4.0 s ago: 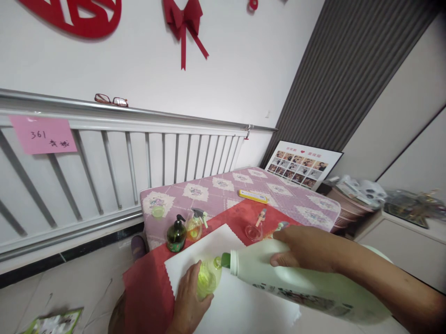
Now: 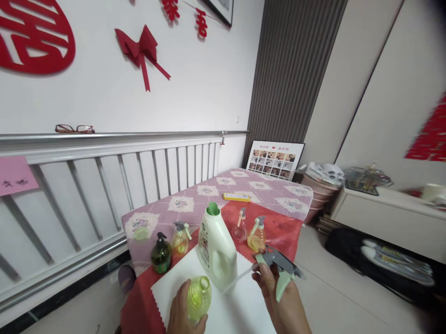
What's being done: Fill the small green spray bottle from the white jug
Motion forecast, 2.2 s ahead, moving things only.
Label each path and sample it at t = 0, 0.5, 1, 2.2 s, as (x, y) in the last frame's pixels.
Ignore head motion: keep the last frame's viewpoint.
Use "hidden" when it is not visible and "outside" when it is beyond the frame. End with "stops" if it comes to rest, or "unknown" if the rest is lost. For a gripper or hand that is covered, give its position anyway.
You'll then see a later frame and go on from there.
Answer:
small light green spray bottle: (199, 298) (208, 311) (218, 327) (216, 328)
gray and green spray trigger head: hidden (262, 283) (259, 294) (228, 309)

